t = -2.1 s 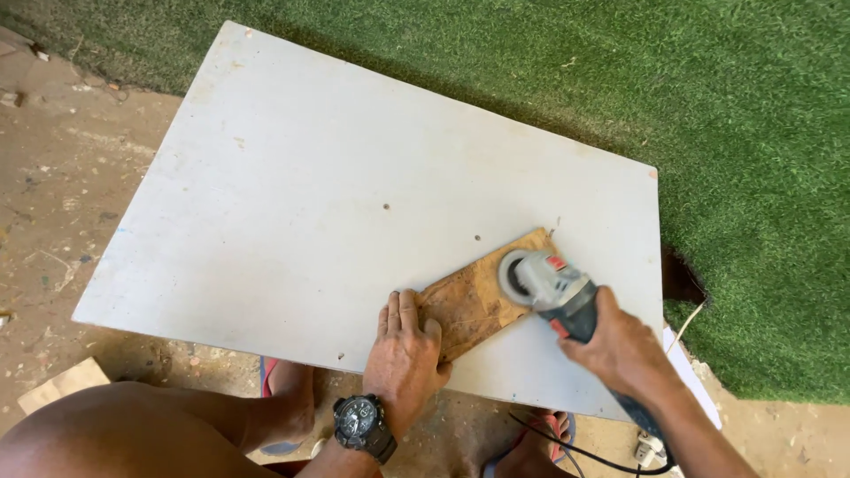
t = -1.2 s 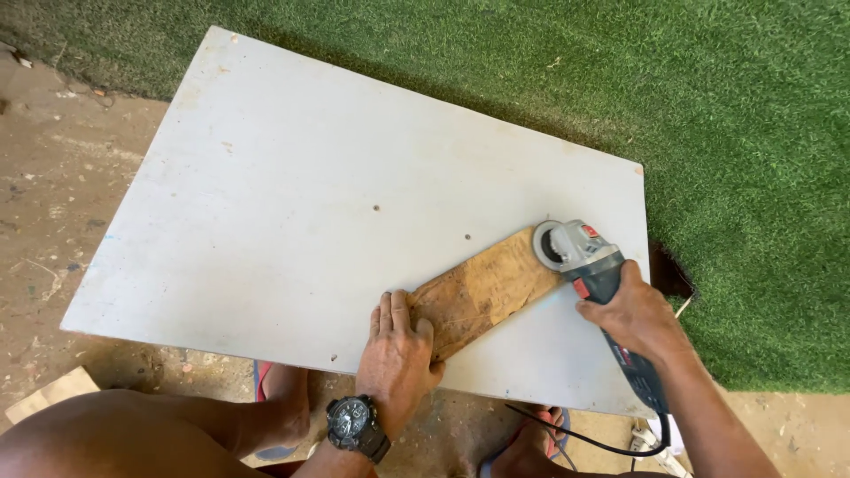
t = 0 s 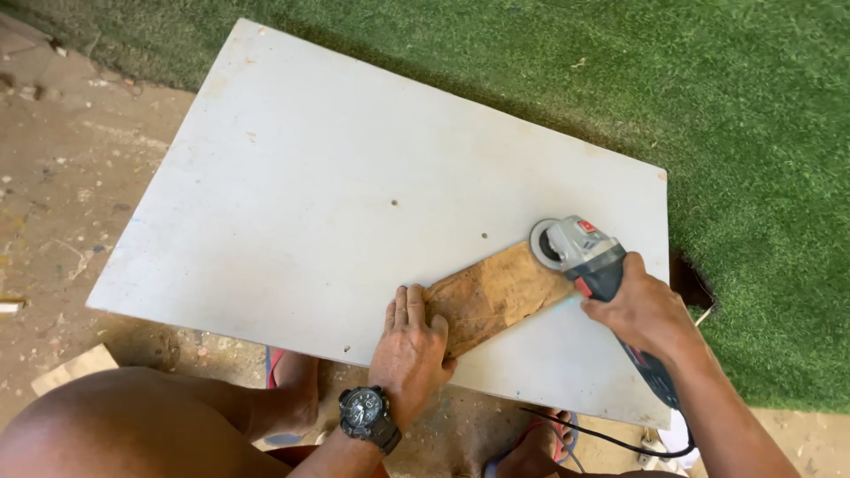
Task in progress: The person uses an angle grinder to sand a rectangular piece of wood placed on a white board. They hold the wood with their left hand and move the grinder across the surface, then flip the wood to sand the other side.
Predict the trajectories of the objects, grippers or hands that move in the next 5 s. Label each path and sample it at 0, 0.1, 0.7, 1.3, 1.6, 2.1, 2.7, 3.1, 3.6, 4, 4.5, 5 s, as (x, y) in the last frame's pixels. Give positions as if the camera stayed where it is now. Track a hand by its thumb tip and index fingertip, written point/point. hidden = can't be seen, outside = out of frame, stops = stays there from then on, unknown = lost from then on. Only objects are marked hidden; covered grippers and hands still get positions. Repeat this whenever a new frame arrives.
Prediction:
blue and silver angle grinder: (606, 279) (576, 293) (616, 275) (595, 284) (617, 290) (590, 341) (609, 335) (584, 358) (569, 355) (628, 319) (740, 383) (735, 413)
rectangular wooden plank: (489, 295) (482, 298) (497, 290) (485, 297) (489, 294) (488, 294) (489, 291) (490, 292) (492, 292) (485, 294) (408, 290) (473, 293)
left hand: (450, 358)/(430, 328) (451, 357)/(430, 330) (453, 359)/(431, 332) (449, 360)/(430, 325) (450, 359)/(431, 317) (449, 359)/(429, 325) (446, 359)/(426, 328) (446, 356)/(428, 325) (449, 362)/(426, 330) (445, 364)/(421, 329) (389, 384)/(351, 355) (435, 367)/(436, 331)
right hand: (577, 306)/(615, 276) (556, 327)/(592, 280) (590, 295)/(631, 273) (572, 311)/(607, 274) (592, 315)/(628, 280) (570, 367)/(603, 325) (583, 355)/(621, 323) (557, 376)/(594, 342) (548, 385)/(578, 335) (601, 337)/(639, 310) (744, 376)/(714, 344) (750, 410)/(704, 373)

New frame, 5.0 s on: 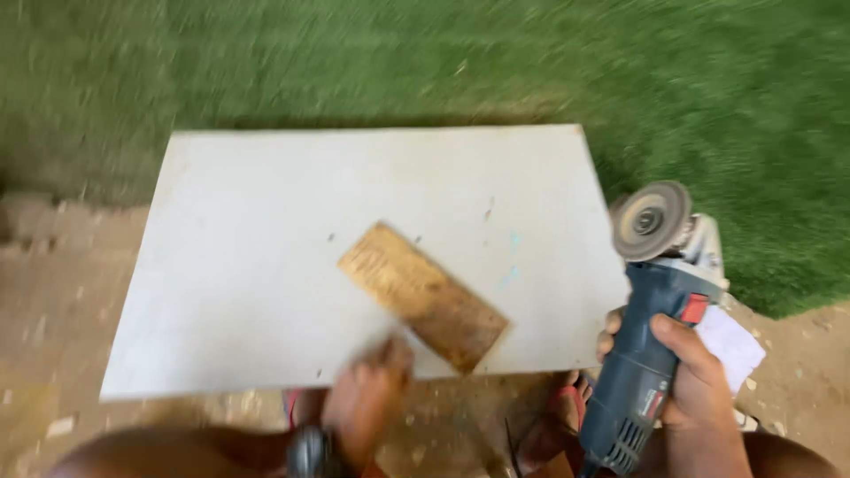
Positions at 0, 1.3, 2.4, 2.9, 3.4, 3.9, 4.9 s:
blue and silver angle grinder: (653, 329) (533, 309) (520, 294) (537, 316) (530, 321) (534, 314) (534, 265)
left hand: (406, 372)/(401, 340) (443, 387)/(399, 333) (446, 379)/(407, 337) (440, 381)/(406, 342) stops
right hand: (658, 322)/(625, 303) (509, 329)/(548, 299) (501, 320)/(530, 279) (512, 330)/(554, 308) (506, 336)/(548, 313) (512, 338)/(544, 299) (515, 287)/(548, 255)

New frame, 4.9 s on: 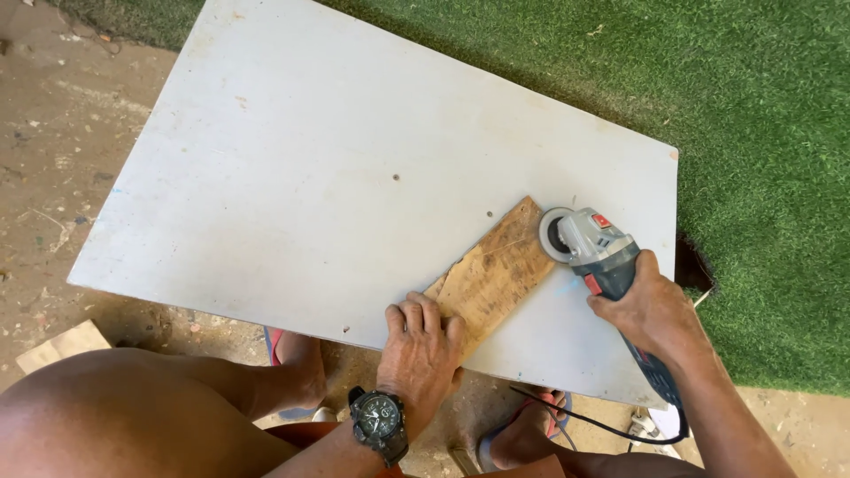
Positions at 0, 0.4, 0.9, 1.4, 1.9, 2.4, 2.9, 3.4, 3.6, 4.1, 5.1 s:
blue and silver angle grinder: (615, 281) (595, 283) (587, 290) (546, 314) (580, 283) (592, 257) (572, 266) (569, 274) (583, 257) (620, 260) (587, 284)
right hand: (589, 298)/(630, 276) (571, 303)/(610, 268) (560, 315)/(597, 276) (524, 333)/(561, 300) (556, 313)/(596, 271) (566, 280)/(607, 255) (550, 295)/(587, 255) (548, 301)/(583, 266) (556, 282)/(595, 253) (589, 276)/(631, 260) (561, 308)/(598, 274)

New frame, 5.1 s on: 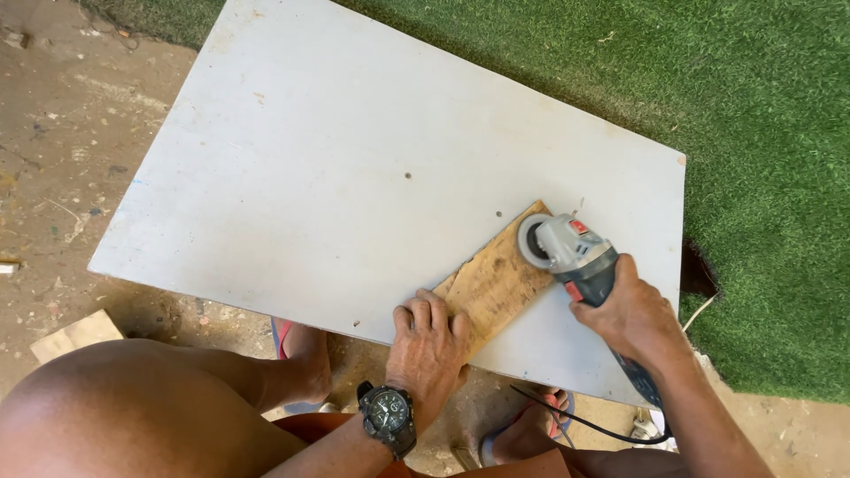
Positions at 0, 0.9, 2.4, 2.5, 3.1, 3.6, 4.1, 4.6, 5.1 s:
blue and silver angle grinder: (595, 285) (618, 266) (650, 268) (657, 279) (638, 319) (619, 327) (629, 320) (662, 297) (627, 322)
right hand: (569, 308)/(606, 276) (591, 283)/(632, 263) (618, 281)/(659, 266) (622, 293)/(664, 279) (609, 335)/(651, 313) (591, 345)/(629, 318) (603, 343)/(641, 311) (630, 310)/(669, 295) (601, 338)/(644, 322)

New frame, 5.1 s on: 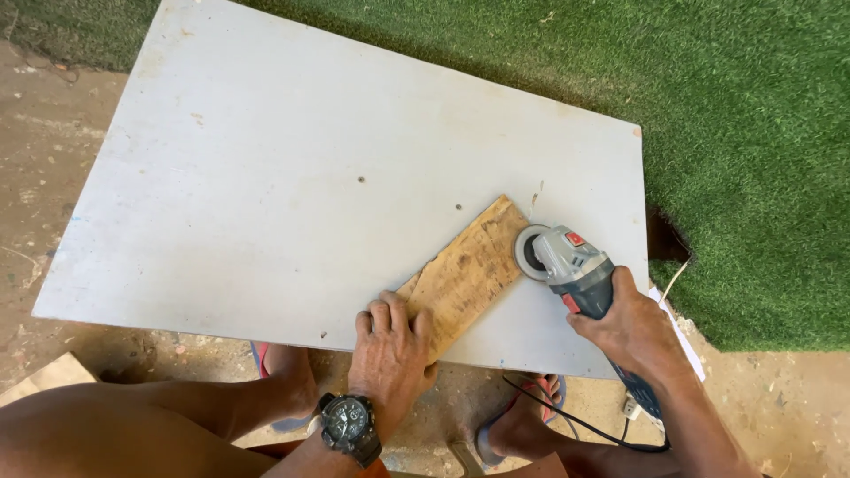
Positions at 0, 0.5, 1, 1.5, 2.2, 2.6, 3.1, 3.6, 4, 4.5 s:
blue and silver angle grinder: (592, 299) (601, 293) (581, 288) (575, 315) (557, 334) (592, 314) (574, 274) (546, 262) (544, 265) (574, 252)
right hand: (569, 318)/(609, 297) (576, 312)/(616, 293) (557, 312)/(592, 286) (553, 338)/(588, 300) (536, 358)/(566, 314) (567, 334)/(609, 310) (550, 301)/(587, 268) (527, 291)/(559, 246) (526, 296)/(559, 246) (549, 277)/(586, 246)

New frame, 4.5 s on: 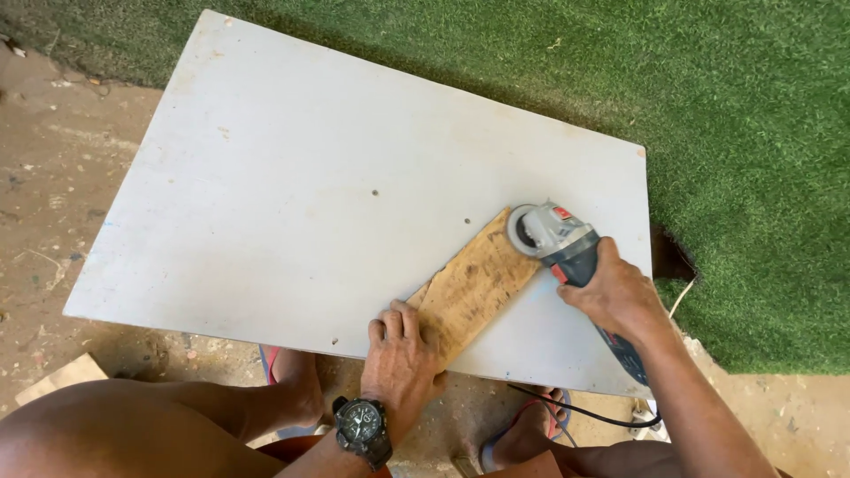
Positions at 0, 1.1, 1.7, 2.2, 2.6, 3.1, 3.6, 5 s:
blue and silver angle grinder: (580, 267) (587, 254) (573, 259) (589, 261) (682, 310) (672, 360) (621, 371) (582, 380)
rectangular wooden plank: (467, 289) (468, 290) (469, 291) (466, 293) (476, 291) (439, 251) (520, 261) (543, 249)
left hand: (445, 373)/(416, 321) (440, 376)/(417, 320) (444, 375)/(416, 324) (439, 373)/(415, 329) (434, 374)/(429, 332) (388, 291)/(388, 267) (452, 284)/(478, 253) (469, 277)/(507, 252)
right hand: (556, 291)/(592, 261) (568, 280)/(602, 254) (557, 285)/(591, 257) (569, 286)/(604, 259) (654, 306)/(676, 266) (670, 358)/(647, 341) (593, 373)/(601, 346) (554, 403)/(594, 366)

